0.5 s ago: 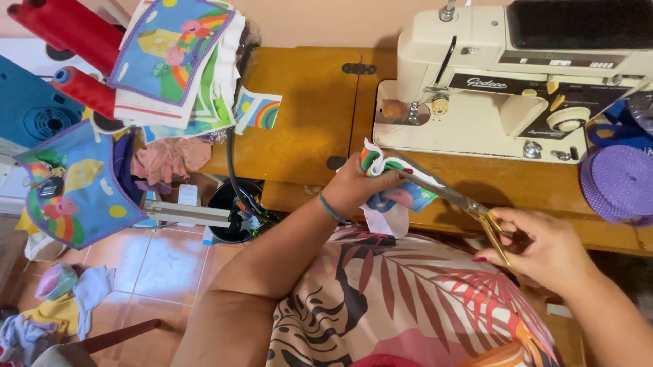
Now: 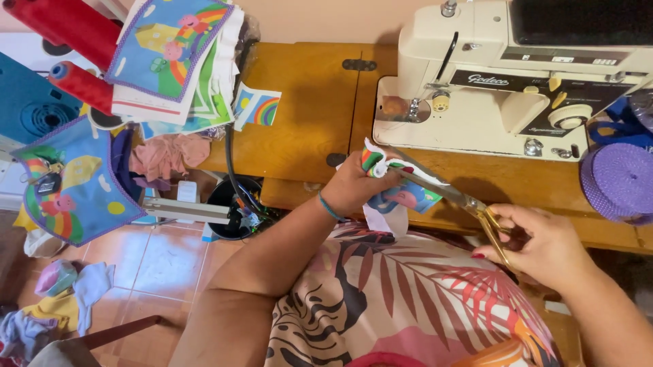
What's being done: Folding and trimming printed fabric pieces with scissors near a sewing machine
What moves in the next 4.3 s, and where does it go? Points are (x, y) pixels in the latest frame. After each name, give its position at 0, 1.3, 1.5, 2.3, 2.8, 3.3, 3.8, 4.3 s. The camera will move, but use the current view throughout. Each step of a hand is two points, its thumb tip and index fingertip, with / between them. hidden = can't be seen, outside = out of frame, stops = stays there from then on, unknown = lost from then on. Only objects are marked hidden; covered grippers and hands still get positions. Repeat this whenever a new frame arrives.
gold-handled scissors: (470, 204) (467, 203) (465, 205) (461, 201) (461, 198) (461, 200) (457, 197) (453, 196)
left hand: (401, 174)/(406, 170) (391, 175)/(398, 166) (392, 184)/(397, 175) (395, 179)/(397, 177) (403, 184)/(407, 176) (391, 178)/(391, 181) (396, 173)/(399, 177) (400, 178)/(403, 179)
right hand: (481, 256)/(487, 214) (480, 259)/(488, 213) (478, 264)/(485, 208) (470, 255)/(482, 206) (465, 255)/(480, 202) (470, 256)/(481, 209) (466, 254)/(476, 208) (459, 251)/(471, 206)

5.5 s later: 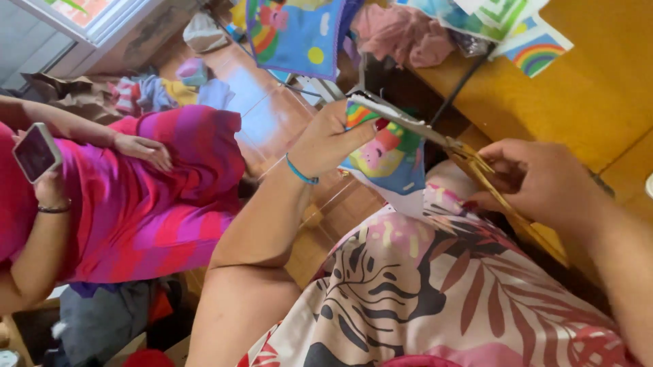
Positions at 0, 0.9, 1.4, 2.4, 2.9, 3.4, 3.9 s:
gold-handled scissors: (451, 146) (388, 92) (393, 90) (384, 85) stops
cartoon-printed fabric piece with white backing: (386, 153) (347, 109) (346, 105) (346, 104) (344, 105) (346, 108) (350, 110)
left hand: (378, 127)/(390, 124) (343, 96)/(350, 81) (340, 83)/(349, 75) (343, 85)/(355, 78) (335, 79)/(343, 88) (335, 71)/(350, 78) (340, 73)/(355, 69)
right hand: (465, 207)/(472, 170) (397, 138)/(402, 94) (402, 135)/(403, 103) (394, 134)/(398, 97) stops

